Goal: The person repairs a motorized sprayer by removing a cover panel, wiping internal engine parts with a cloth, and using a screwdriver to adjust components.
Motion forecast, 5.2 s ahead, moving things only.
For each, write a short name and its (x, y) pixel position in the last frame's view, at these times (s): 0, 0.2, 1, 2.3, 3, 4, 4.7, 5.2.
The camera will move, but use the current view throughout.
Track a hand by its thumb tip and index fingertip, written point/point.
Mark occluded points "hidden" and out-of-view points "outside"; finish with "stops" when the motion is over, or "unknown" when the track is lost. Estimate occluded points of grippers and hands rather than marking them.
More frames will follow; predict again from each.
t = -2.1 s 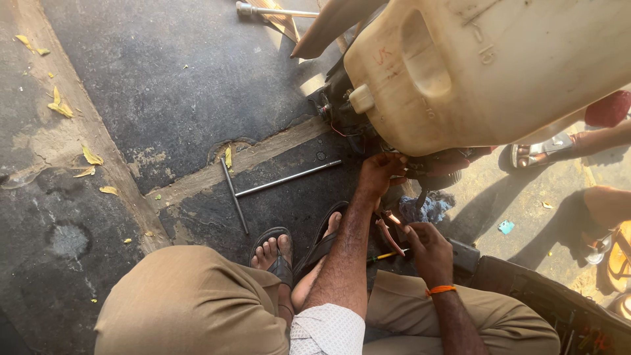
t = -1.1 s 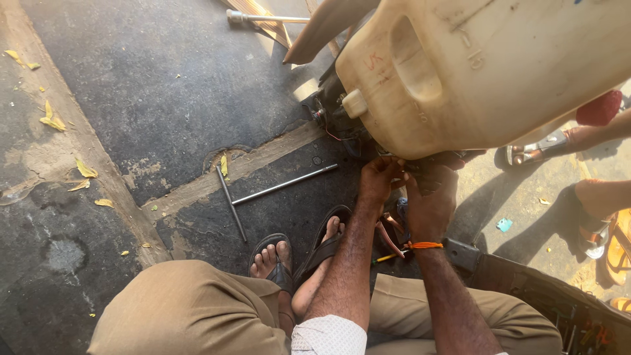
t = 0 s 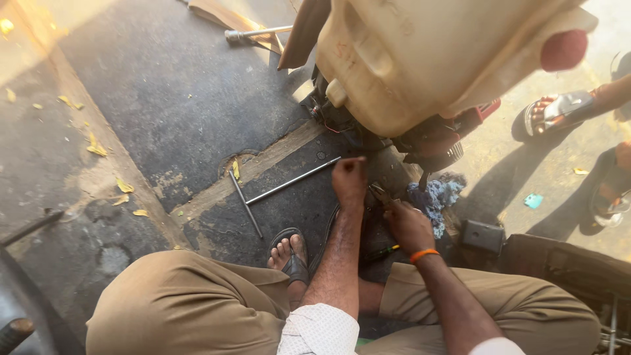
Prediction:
red-handled pliers: (385, 201) (385, 208) (414, 244) (395, 219) (391, 218) (387, 220) stops
left hand: (361, 157)/(358, 161) (339, 170)/(336, 175) (399, 195)/(398, 201) (388, 157)/(384, 163) (388, 156)/(387, 162) (388, 161)/(384, 155) (390, 161)/(387, 158) (383, 155)/(379, 154)
right hand: (385, 214)/(387, 209) (372, 220)/(373, 216) (419, 207)/(422, 201) (398, 240)/(399, 228) (398, 239)/(399, 228) (396, 241)/(398, 228) (400, 234)/(405, 227) (368, 285)/(369, 288)

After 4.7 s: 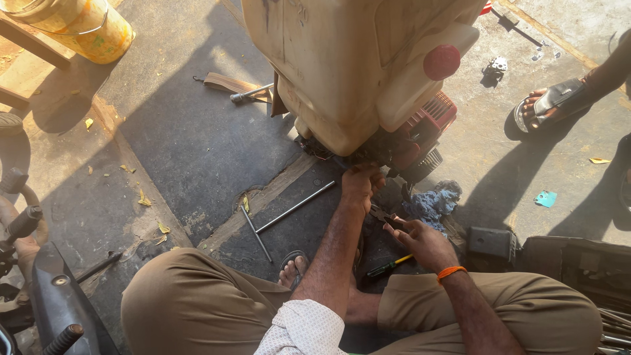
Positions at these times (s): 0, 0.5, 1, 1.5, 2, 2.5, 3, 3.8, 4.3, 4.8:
red-handled pliers: (388, 221) (396, 223) (396, 223) (396, 223) (396, 223) (376, 214) (411, 201) (372, 214) stops
blue cloth rag: (431, 206) (431, 206) (431, 206) (435, 193) (506, 200) (389, 224) (441, 221) (423, 212) (394, 225) (394, 225)
left hand: (376, 166)/(375, 163) (372, 162)/(371, 161) (373, 159)/(374, 160) (373, 158)/(377, 163) (374, 160)/(375, 159) (293, 171)/(297, 175) (349, 193)/(343, 188) (362, 187)/(358, 186) (365, 156)/(369, 155) (369, 156)/(370, 153)
right hand: (395, 233)/(407, 228) (379, 290)/(383, 293) (380, 246)/(396, 248) (444, 201)/(447, 185) (521, 190)/(505, 199) (393, 236)/(402, 215) (432, 234)/(452, 236) (422, 215)/(449, 207) (406, 230)/(422, 223) (401, 236)/(417, 230)

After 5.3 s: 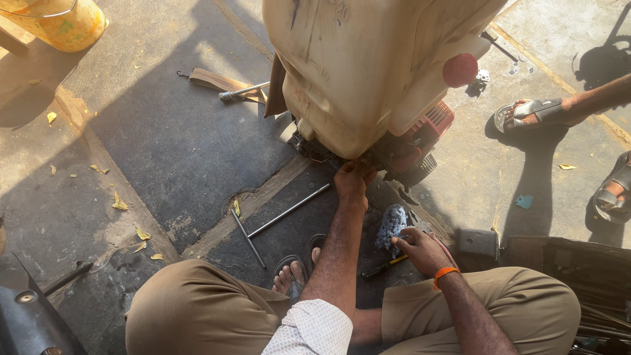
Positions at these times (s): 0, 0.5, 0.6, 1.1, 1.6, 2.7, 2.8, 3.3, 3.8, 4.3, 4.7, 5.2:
left hand: (364, 160)/(365, 159) (363, 162)/(367, 160) (362, 159)/(366, 160) (367, 165)/(369, 163) (364, 160)/(370, 162) (367, 165)/(376, 164) (367, 163)/(376, 164) (370, 164)/(370, 161) stops
right hand: (395, 240)/(405, 233) (394, 241)/(403, 234) (394, 241)/(404, 234) (397, 241)/(406, 233) (446, 235)/(459, 208) (407, 251)/(412, 240) stops

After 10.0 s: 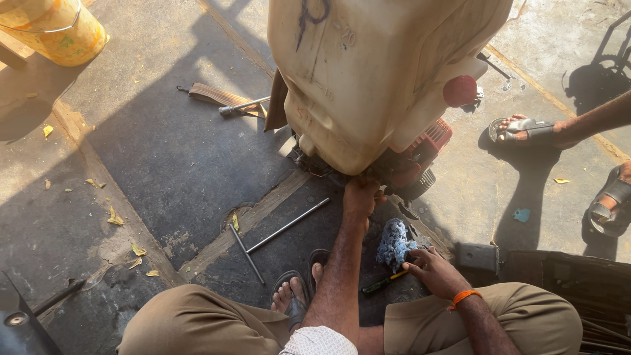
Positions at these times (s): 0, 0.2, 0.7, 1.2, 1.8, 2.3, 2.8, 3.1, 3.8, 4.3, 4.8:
steel T-handle socket wrench: (279, 231) (279, 231) (279, 231) (279, 231) (279, 231) (283, 223) (313, 239) (314, 245) (317, 242) (318, 243) (316, 234)
blue cloth rag: (395, 243) (395, 243) (395, 243) (386, 239) (367, 240) (403, 248) stops
left hand: (377, 180)/(377, 181) (378, 184)/(380, 190) (378, 186)/(379, 186) (371, 196)/(371, 199) (326, 217)/(309, 215) (272, 230)/(272, 222) (309, 266)/(310, 259) (316, 245)/(315, 246) (313, 241)/(319, 239) (315, 239)/(319, 241) (316, 232)/(310, 223)
right hand: (405, 265)/(412, 253) (406, 266)/(413, 254) (404, 267)/(410, 256) (393, 257)/(394, 226) (379, 241)/(387, 233) (365, 241)/(373, 228) (332, 214)/(322, 215) (341, 212)/(331, 214) (339, 208)/(337, 215) (338, 209)/(338, 215) (338, 209)/(331, 211)

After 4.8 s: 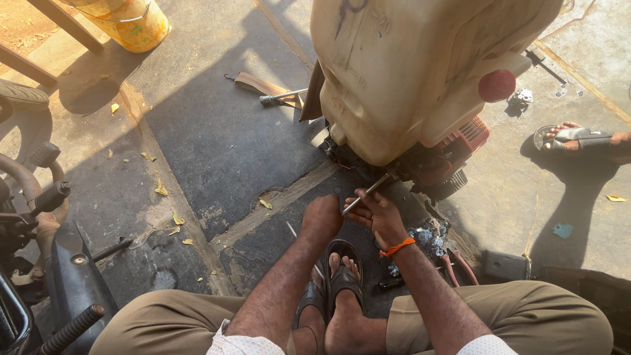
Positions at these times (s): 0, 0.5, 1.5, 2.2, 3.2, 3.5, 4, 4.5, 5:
steel T-handle socket wrench: (341, 214) (345, 219) (346, 228) (339, 219) (339, 220) (338, 217) (340, 218) (342, 226) (344, 224)
left hand: (342, 216)/(337, 207) (337, 231)/(333, 233) (298, 244)/(320, 279) (310, 255)/(309, 245) (302, 246)/(311, 251) (293, 252)/(292, 236) (314, 251)/(307, 245) (312, 256)/(308, 251) (309, 252)/(304, 253)

